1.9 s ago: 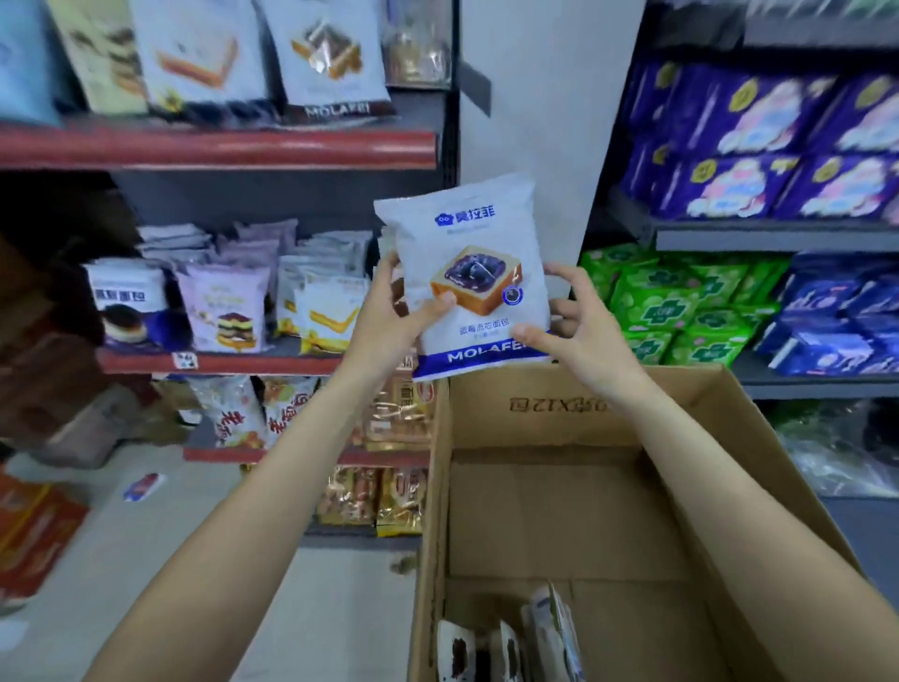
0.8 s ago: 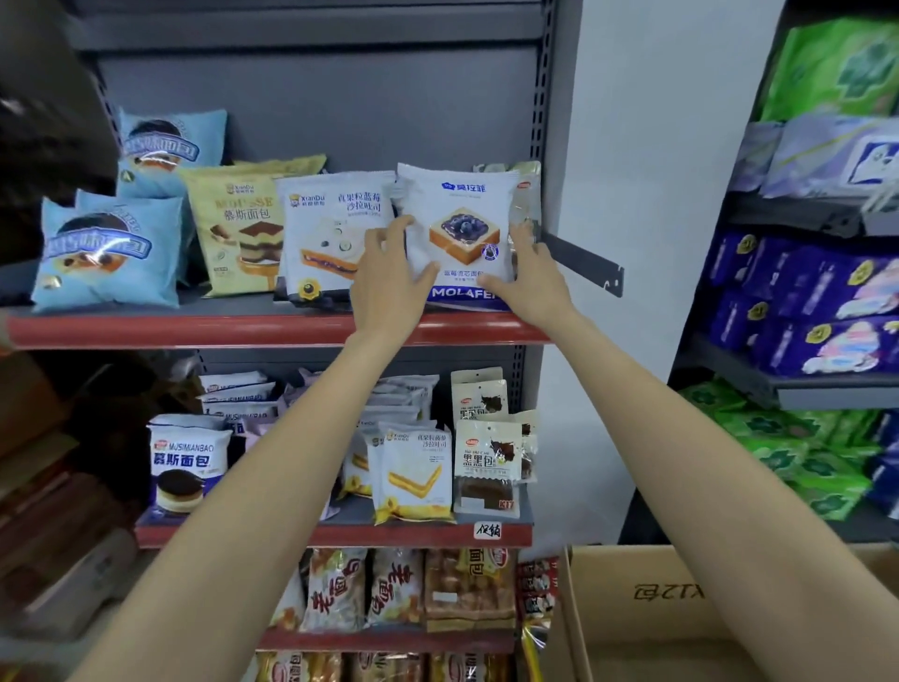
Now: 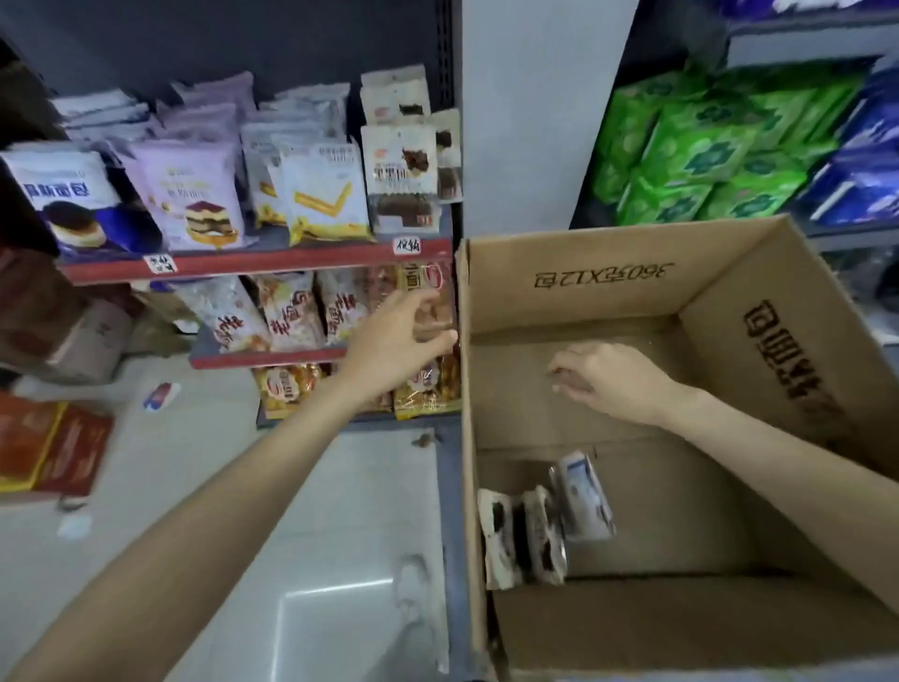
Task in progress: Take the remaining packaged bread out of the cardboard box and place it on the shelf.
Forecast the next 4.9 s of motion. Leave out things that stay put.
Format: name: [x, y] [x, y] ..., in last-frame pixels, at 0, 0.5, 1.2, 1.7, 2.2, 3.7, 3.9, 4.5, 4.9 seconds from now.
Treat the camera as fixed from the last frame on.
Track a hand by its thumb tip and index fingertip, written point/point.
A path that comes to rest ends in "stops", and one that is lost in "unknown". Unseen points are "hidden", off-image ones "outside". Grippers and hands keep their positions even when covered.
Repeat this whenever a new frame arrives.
pale bread packet with blue label: [583, 495] [596, 508] [645, 495] [726, 368] [761, 100] outside hidden hidden hidden
white chocolate bread packet: [542, 534] [542, 534] [564, 538] [589, 380] [496, 99] outside outside outside outside
left hand: [457, 327]/[442, 290] [477, 383]/[457, 346] [551, 537]/[535, 522] [582, 344]/[579, 343] outside outside outside outside outside
right hand: [555, 381]/[547, 366] [589, 475]/[578, 476] [652, 462]/[645, 455] [742, 322]/[748, 325] outside outside outside outside outside

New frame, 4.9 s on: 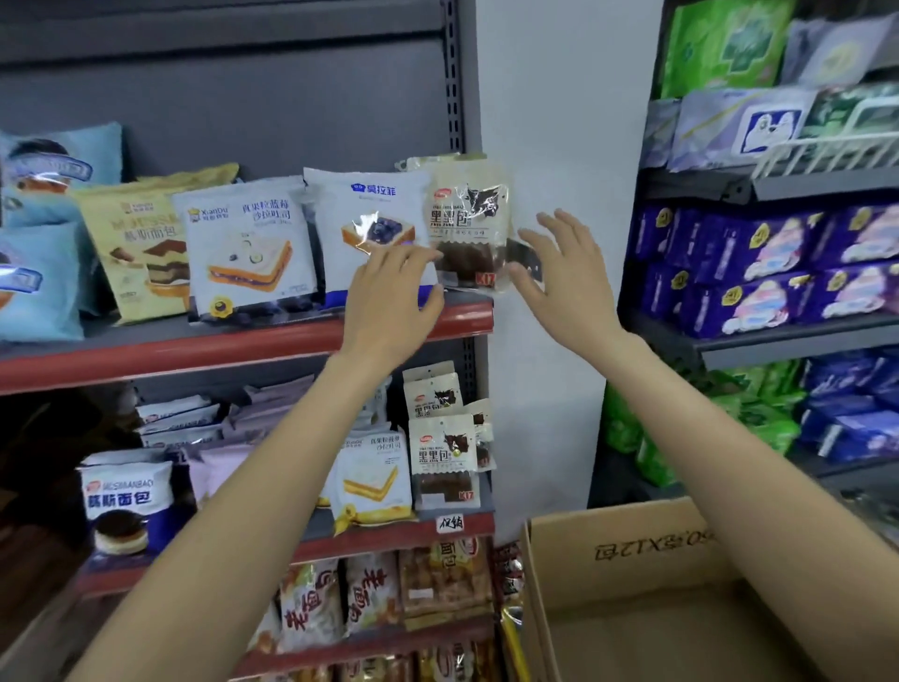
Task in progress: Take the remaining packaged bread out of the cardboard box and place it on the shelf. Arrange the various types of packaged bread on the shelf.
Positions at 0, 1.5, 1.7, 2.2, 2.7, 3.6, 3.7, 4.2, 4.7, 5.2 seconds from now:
bunch of white chocolate bread packets: hidden outside outside [618, 384] [501, 222] [480, 225] [481, 231] [481, 231] hidden hidden
left hand: [437, 282]/[437, 252] outside outside/[604, 609] [599, 434]/[517, 364] [449, 276]/[432, 251] [418, 307]/[413, 270] [418, 304]/[413, 272] [242, 610]/[262, 587] outside [30, 610]/[2, 581]
right hand: [513, 262]/[527, 232] outside [735, 615]/[726, 613] [640, 387]/[635, 305] [504, 254]/[520, 210] [503, 275]/[501, 231] [510, 285]/[502, 251] [410, 539]/[399, 523] [157, 658]/[164, 612] [112, 568]/[162, 503]

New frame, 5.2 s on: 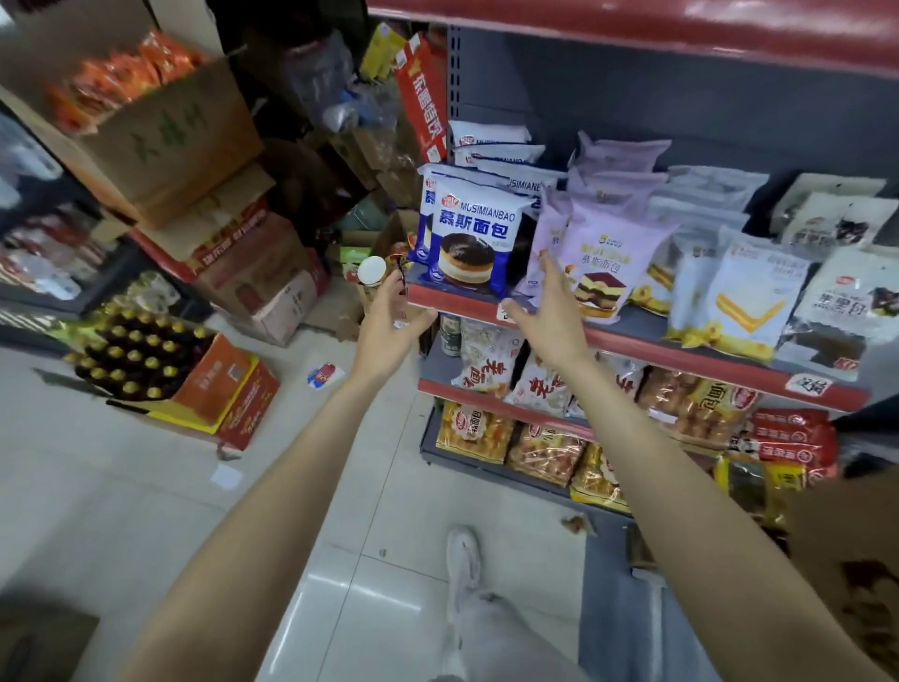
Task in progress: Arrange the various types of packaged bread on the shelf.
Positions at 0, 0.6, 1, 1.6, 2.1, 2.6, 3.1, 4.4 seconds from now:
blue and white mousse bread bag: [475, 239] [462, 237] [448, 238] [454, 233] [449, 235] [456, 238] stops
blue and white mousse bread bag: [520, 180] [520, 180] [520, 180] [506, 181] [488, 176] [469, 169] stops
blue and white mousse bread bag: [499, 155] [499, 155] [499, 155] [499, 155] [499, 155] [478, 157] [480, 162] [492, 155]
left hand: [435, 307]/[396, 269] [448, 247]/[422, 193] [443, 247]/[412, 198] [453, 241]/[407, 160] [449, 242]/[417, 155] [455, 242]/[423, 160] [449, 235]/[437, 159] [456, 147]/[464, 129]
right hand: [502, 297]/[544, 247] [458, 253]/[516, 205] [439, 252]/[495, 203] [520, 188]/[488, 158] [505, 164]/[478, 141] [492, 164]/[479, 156] [487, 165]/[471, 158] [481, 168]/[490, 138]

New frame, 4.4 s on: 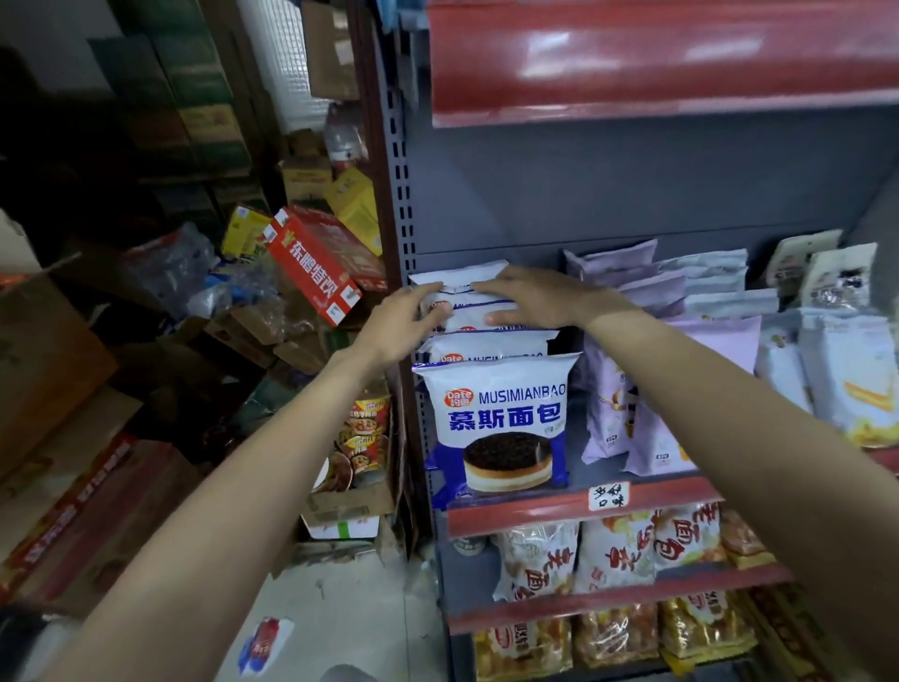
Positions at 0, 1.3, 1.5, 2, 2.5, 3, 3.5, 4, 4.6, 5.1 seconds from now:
purple mousse bread bag: [681, 408] [681, 408] [681, 408] [681, 408] [681, 408] [681, 408] [681, 408] [681, 408] [723, 384] [680, 393]
purple mousse bread bag: [607, 401] [607, 401] [607, 401] [607, 401] [607, 401] [607, 401] [607, 401] [607, 401] [630, 341] [645, 317]
left hand: [448, 301]/[440, 279] [457, 330]/[408, 306] [445, 325]/[405, 309] [455, 301]/[425, 289] [440, 299]/[413, 278] [496, 431]/[421, 378] [504, 439]/[445, 380] [499, 439]/[394, 393] [716, 372]/[590, 329] [673, 389]/[572, 328]
right hand: [485, 316]/[475, 281] [499, 311]/[498, 305] [493, 315]/[489, 303] [476, 299]/[489, 277] [463, 289]/[463, 273] [538, 423]/[574, 333] [539, 410]/[570, 330] [581, 407]/[638, 315] [736, 392]/[773, 317] [727, 378]/[730, 312]

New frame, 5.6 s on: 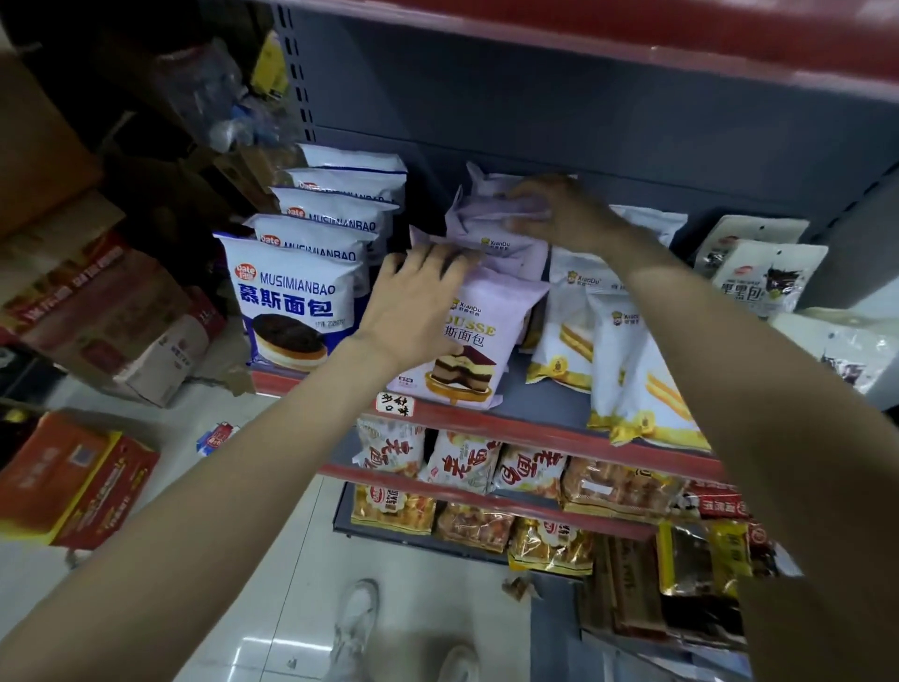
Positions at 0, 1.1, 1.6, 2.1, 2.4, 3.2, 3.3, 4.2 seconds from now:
purple mousse bread bag: [471, 337] [457, 334] [449, 340] [449, 340] [449, 340] [449, 340] [449, 340] [447, 331]
purple mousse bread bag: [506, 187] [507, 186] [502, 188] [470, 180] [466, 189] [471, 182] [481, 187] [481, 187]
left hand: [459, 343]/[471, 246] [479, 321]/[444, 250] [503, 243]/[504, 210] [502, 253]/[495, 217] [503, 253]/[496, 216] [505, 241]/[501, 211] [496, 236]/[493, 221] [448, 353]/[474, 258]
right hand: [506, 228]/[509, 200] [536, 178]/[528, 166] [542, 211]/[519, 190] [504, 183]/[486, 174] [512, 199]/[480, 179] [567, 217]/[520, 173] [558, 229]/[535, 195] [441, 367]/[507, 284]

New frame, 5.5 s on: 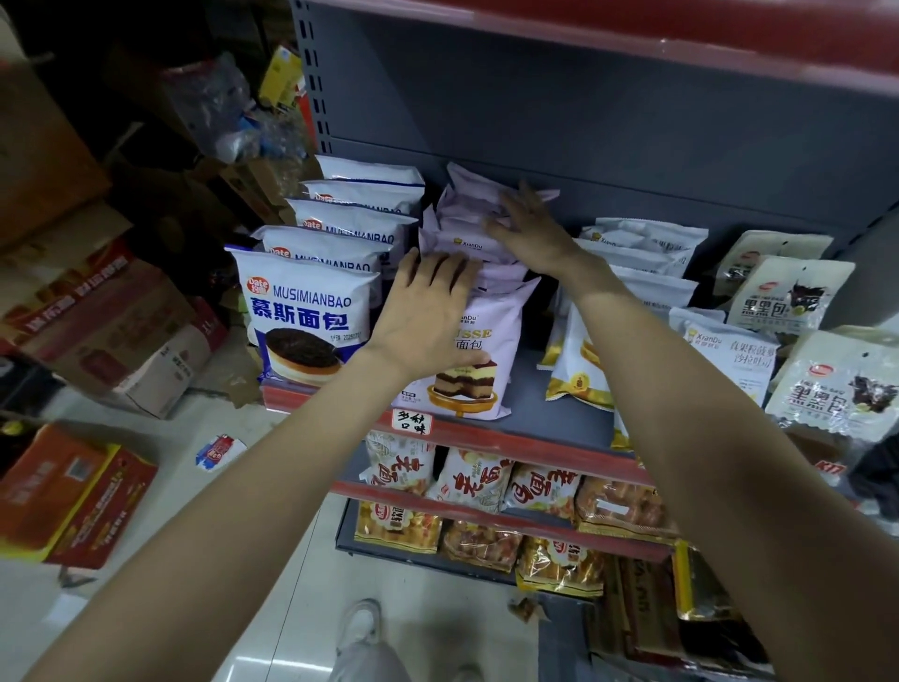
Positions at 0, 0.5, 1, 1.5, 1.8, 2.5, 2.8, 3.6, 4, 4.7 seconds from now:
purple mousse bread bag: [471, 349] [471, 351] [451, 340] stops
purple mousse bread bag: [499, 274] [503, 275] [476, 263] stops
purple mousse bread bag: [487, 191] [493, 192] [506, 191] stops
white and yellow pineapple toast bag: [728, 363] [728, 363] [760, 406] [712, 391] [681, 383] [650, 377] [659, 380] [673, 383] [639, 381] [659, 382]
white and yellow pineapple toast bag: [636, 381] [636, 381] [636, 381] [639, 318] [650, 302] [611, 304] [615, 305] [651, 309] [629, 301] [655, 307]
white and yellow pineapple toast bag: [598, 336] [598, 336] [598, 336] [598, 336] [598, 336] [598, 336] [598, 336] [598, 336] [598, 336] [645, 257]
left hand: [484, 350]/[471, 254] [485, 352]/[474, 253] [636, 377]/[602, 301] [671, 395]/[623, 344] [620, 385]/[607, 329] [613, 392]/[560, 301] [612, 420]/[598, 309] [633, 374]/[627, 290] [608, 385]/[604, 293] [634, 380]/[618, 299]
right hand: [483, 221]/[502, 192] [495, 225]/[508, 189] [733, 398]/[779, 364] [656, 409]/[732, 386] [633, 395]/[695, 370] [618, 404]/[670, 348] [654, 335]/[685, 282] [668, 284]/[667, 262] [629, 269]/[637, 247] [670, 270]/[654, 259]

